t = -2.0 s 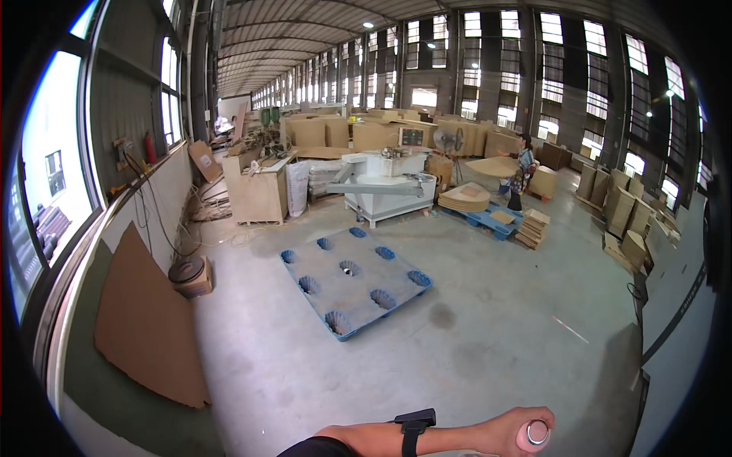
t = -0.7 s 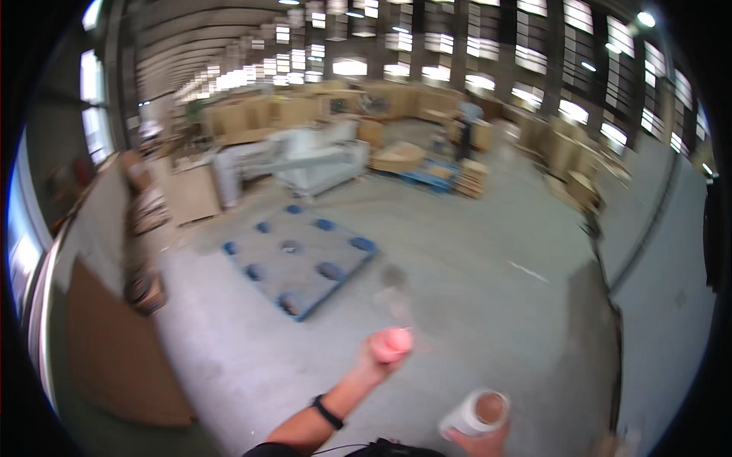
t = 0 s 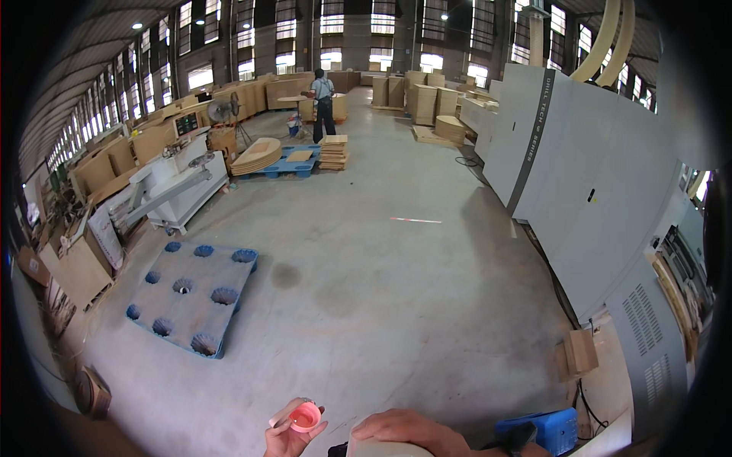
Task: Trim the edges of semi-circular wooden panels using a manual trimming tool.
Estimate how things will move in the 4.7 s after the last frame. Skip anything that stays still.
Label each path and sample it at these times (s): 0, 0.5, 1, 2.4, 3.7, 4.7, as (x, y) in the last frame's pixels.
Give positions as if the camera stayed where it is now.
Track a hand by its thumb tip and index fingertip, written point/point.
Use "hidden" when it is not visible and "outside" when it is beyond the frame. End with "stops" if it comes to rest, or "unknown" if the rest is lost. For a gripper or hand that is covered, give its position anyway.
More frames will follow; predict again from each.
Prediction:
white drinking bottle: (383, 449) (382, 412) (413, 380) (490, 357) (532, 356) (535, 344)
pink bottle lid with strap: (303, 417) (306, 421) (318, 422) (346, 412) hidden hidden
left hand: (286, 419)/(304, 401) (288, 406)/(313, 404) (303, 407)/(323, 403) (327, 403)/(357, 403) (335, 404)/(358, 406) (334, 399)/(359, 404)
right hand: outside/(382, 439) outside/(380, 439) (386, 451)/(436, 423) (475, 455)/(509, 423) outside/(544, 428) (506, 446)/(548, 419)

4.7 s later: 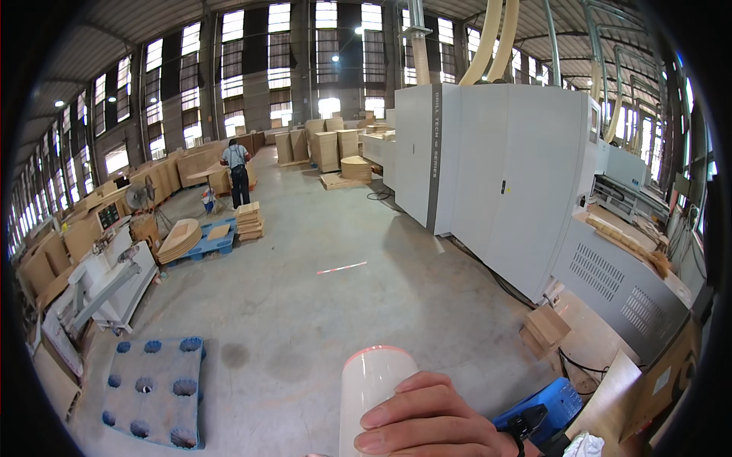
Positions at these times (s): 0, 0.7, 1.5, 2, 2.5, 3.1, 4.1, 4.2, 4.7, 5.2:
white drinking bottle: (373, 394) (384, 387) (369, 449) (374, 433) (377, 436) (380, 451) (381, 452) (377, 452) stops
pink bottle lid with strap: hidden hidden (279, 435) (291, 432) (350, 434) (377, 429) (378, 429) (375, 430) stops
left hand: outside/(329, 456) outside/(336, 456) (266, 434)/(292, 412) (296, 430)/(296, 420) (370, 449)/(346, 406) outside/(388, 409) outside/(367, 392) (389, 456)/(373, 399) outside/(356, 394) outside/(367, 408)
right hand: outside outside outside/(357, 423) (369, 453)/(375, 413) (354, 454)/(366, 415) (356, 454)/(366, 417) (365, 456)/(376, 413) (361, 456)/(373, 410) (369, 454)/(376, 417) outside/(372, 421)

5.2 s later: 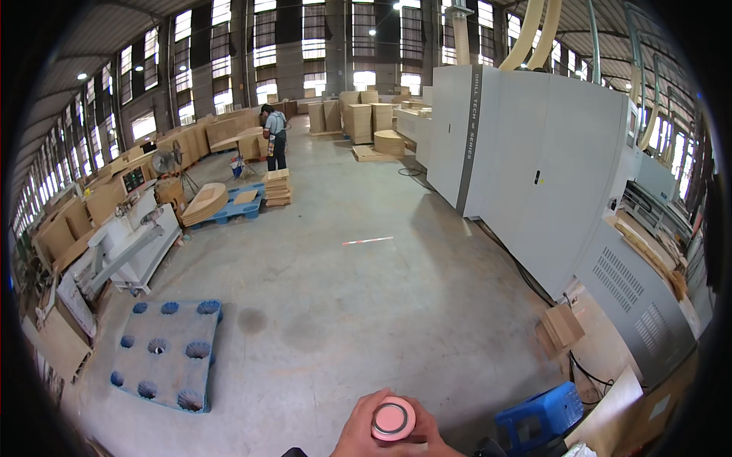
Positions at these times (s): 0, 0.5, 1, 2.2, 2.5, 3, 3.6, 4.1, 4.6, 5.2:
white drinking bottle: (389, 442) (395, 438) hidden (610, 448) hidden hidden hidden hidden hidden hidden
pink bottle lid with strap: (392, 419) (398, 413) (423, 416) (629, 448) hidden hidden hidden hidden hidden hidden
left hand: (417, 455)/(389, 391) (418, 432)/(394, 388) (441, 429)/(430, 391) (461, 400)/(453, 397) (449, 403)/(443, 401) (378, 386)/(373, 390) (328, 356)/(324, 361) (306, 258)/(306, 262) (287, 245)/(285, 248) (298, 195)/(298, 198)
right hand: (379, 441)/(389, 403) (384, 432)/(399, 397) (399, 430)/(411, 400) (615, 440)/(623, 444) (596, 414)/(606, 411) (513, 376)/(517, 370) (445, 320)/(447, 323) (356, 233)/(356, 235) (383, 241)/(384, 243) (344, 187)/(345, 189)

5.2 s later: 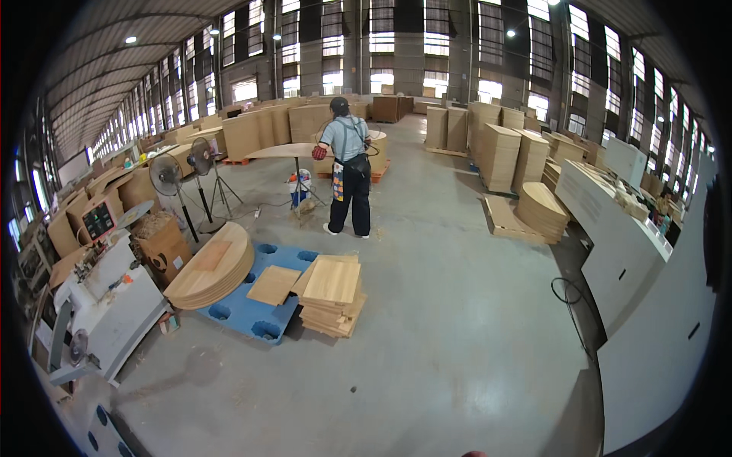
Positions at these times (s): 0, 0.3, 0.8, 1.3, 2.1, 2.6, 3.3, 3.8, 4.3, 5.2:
left hand: outside (330, 435)/(327, 436) (374, 311)/(374, 311) (400, 266)/(399, 269) (416, 204)/(413, 208) (435, 163)/(435, 167) (419, 148)/(418, 150) (413, 144)/(413, 146) (421, 148)/(421, 149) (475, 240)/(474, 244)
right hand: outside (452, 407)/(454, 401) (467, 386)/(466, 387) (469, 266)/(469, 266) (467, 236)/(468, 238) (458, 192)/(458, 194) (431, 178)/(432, 179) (405, 171)/(405, 172) (397, 183)/(396, 185) (389, 236)/(387, 239)

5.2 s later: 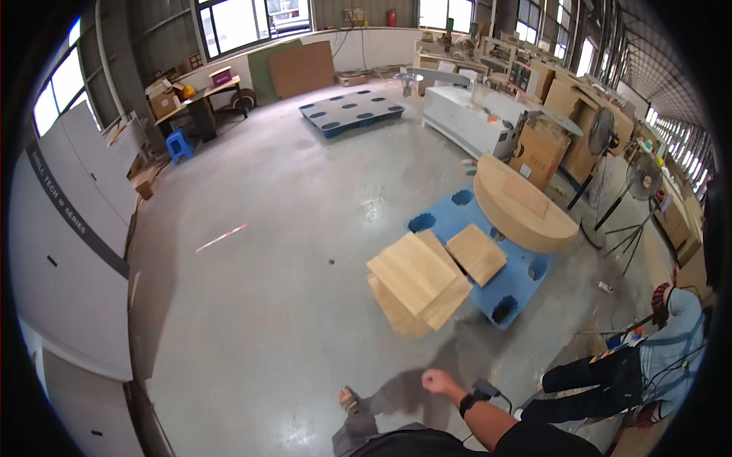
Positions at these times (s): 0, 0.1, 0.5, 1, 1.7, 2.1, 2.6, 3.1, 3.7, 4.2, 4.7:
left hand: outside (272, 454)/(274, 453) (267, 302)/(268, 299) (291, 225)/(293, 226) (368, 149)/(371, 150) (394, 137)/(396, 139) (420, 133)/(419, 134) (463, 137)/(464, 139) (504, 160)/(505, 163) (503, 183)/(513, 183) (509, 187)/(514, 188)
right hand: (425, 387)/(426, 385) (432, 396)/(435, 396) (394, 344)/(396, 348) (394, 211)/(395, 216) (390, 209)/(390, 211) (448, 168)/(449, 172) (432, 172)/(430, 173) (443, 184)/(444, 186) (499, 181)/(499, 185) (490, 200)/(493, 207) (499, 196)/(500, 204)

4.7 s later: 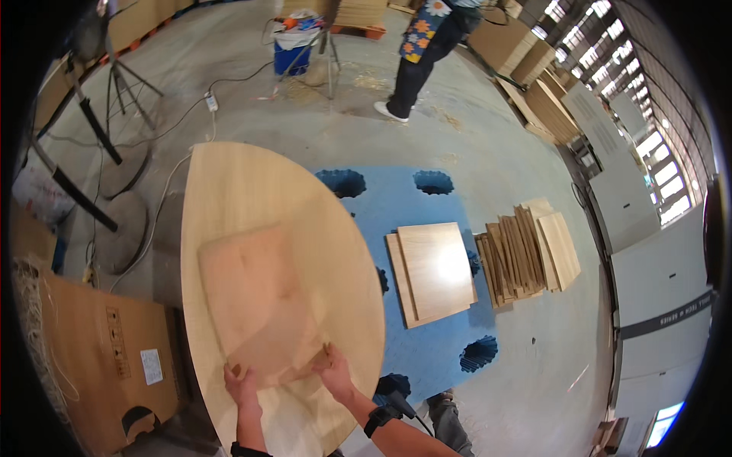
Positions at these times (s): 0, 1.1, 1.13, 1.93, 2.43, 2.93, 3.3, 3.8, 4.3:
reddish rectangular plywood sheet: (261, 303) (441, 275) (436, 275) (429, 268) stops
semi-circular wooden panel: (280, 291) (280, 291) (280, 291) (267, 289) (258, 304) outside hidden hidden hidden
left hand: (249, 371)/(224, 363) (335, 444)/(324, 440) (318, 437)/(304, 435) (205, 356)/(191, 360) (175, 379)/(170, 397) unknown
right hand: (312, 363)/(325, 342) (480, 290)/(477, 298) (479, 291)/(477, 297) (381, 289)/(381, 295) (404, 290)/(396, 298) (429, 355)/(409, 359) outside unknown

